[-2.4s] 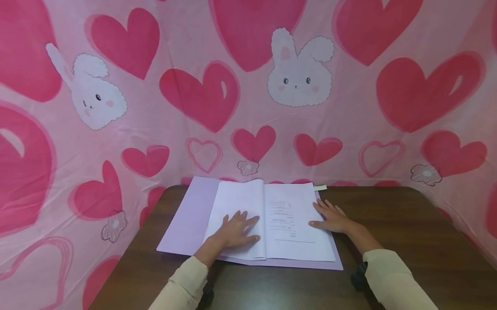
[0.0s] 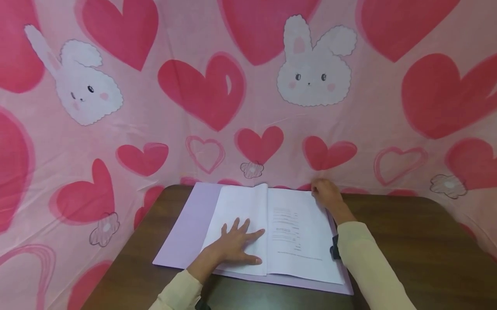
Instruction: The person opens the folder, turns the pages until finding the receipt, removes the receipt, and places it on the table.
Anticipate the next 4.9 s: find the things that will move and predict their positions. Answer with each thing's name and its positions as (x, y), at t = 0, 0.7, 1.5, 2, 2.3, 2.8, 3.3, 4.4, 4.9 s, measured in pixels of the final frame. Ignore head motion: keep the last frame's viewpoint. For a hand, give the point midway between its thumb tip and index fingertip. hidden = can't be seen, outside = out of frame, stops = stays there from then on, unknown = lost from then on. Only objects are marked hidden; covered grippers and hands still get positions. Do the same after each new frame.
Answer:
white printed page with short lines: (299, 231) (299, 231) (300, 231) (300, 231) (300, 230) (300, 231) (301, 231) (304, 228) (297, 220)
right hand: (313, 194) (313, 188) (319, 203) (320, 212) (322, 217) (323, 221) (324, 228) (325, 212) (313, 201)

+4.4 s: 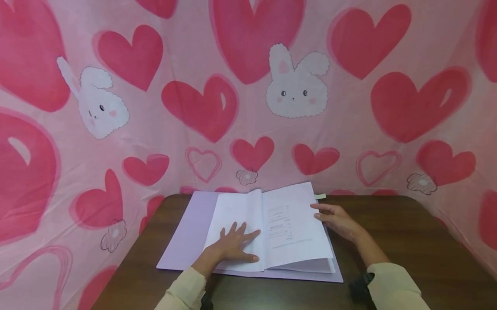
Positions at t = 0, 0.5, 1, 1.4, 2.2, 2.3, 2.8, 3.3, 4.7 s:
white printed page with short lines: (295, 226) (289, 217) (283, 216) (280, 212) (273, 211) (269, 213) (262, 216) (253, 217) (236, 228)
left hand: (259, 248) (259, 246) (260, 233) (273, 204) (272, 191) (271, 189) (258, 196) (243, 200) (221, 224)
right hand: (313, 211) (302, 200) (293, 196) (284, 194) (274, 190) (273, 190) (272, 198) (282, 217) (307, 228)

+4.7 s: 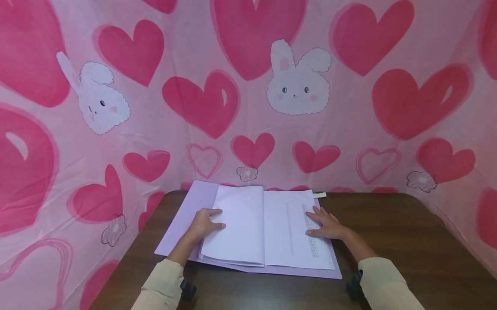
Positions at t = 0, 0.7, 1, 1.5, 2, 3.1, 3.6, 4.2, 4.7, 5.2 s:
white page with sideways print: (294, 227) (294, 227) (294, 227) (294, 227) (294, 227) (294, 227) (294, 227) (287, 200) (284, 198) (288, 201)
left hand: (221, 220) (223, 231) (228, 231) (244, 235) (255, 234) (266, 240) (266, 239) unknown

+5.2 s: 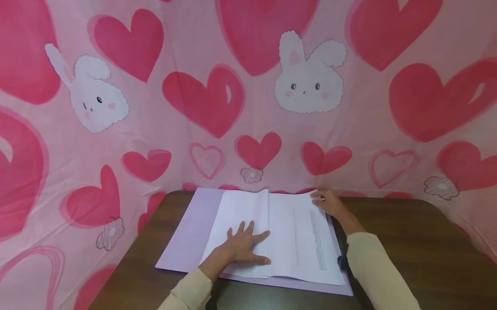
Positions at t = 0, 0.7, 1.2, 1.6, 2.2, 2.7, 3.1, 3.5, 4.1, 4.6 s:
white page with sideways print: (300, 233) (300, 233) (300, 233) (300, 234) (301, 234) (301, 233) (300, 228) (297, 221) (283, 214) (275, 217)
right hand: (313, 198) (314, 210) (317, 218) (318, 224) (320, 230) (323, 224) (319, 212) (310, 203) (284, 196) (277, 193)

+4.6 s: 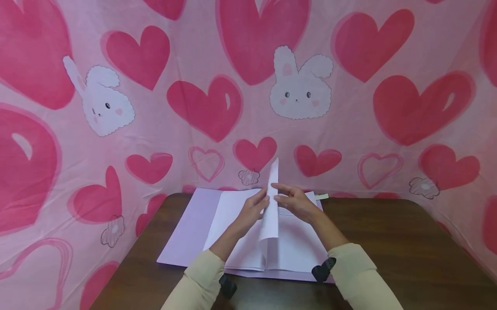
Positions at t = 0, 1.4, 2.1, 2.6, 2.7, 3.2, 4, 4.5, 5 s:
white page with sideways print: (271, 214) (248, 222) (238, 227) stops
left hand: (268, 193) (237, 208) (221, 225) (227, 235) (229, 235) (241, 235) (259, 236) (265, 241) unknown
right hand: (273, 192) (286, 231) (308, 228) stops

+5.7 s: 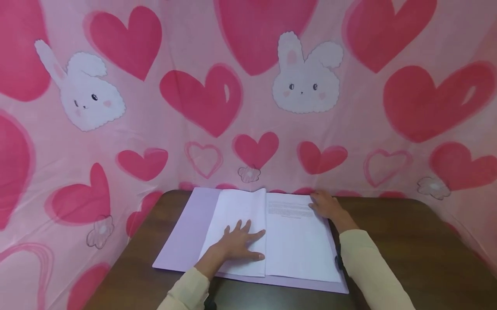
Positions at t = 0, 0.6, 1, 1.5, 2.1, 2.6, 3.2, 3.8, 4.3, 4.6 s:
right hand: (310, 201) (308, 196) (309, 196) (312, 202) (314, 212) (315, 218) (316, 222) (318, 227) (317, 217) (313, 207)

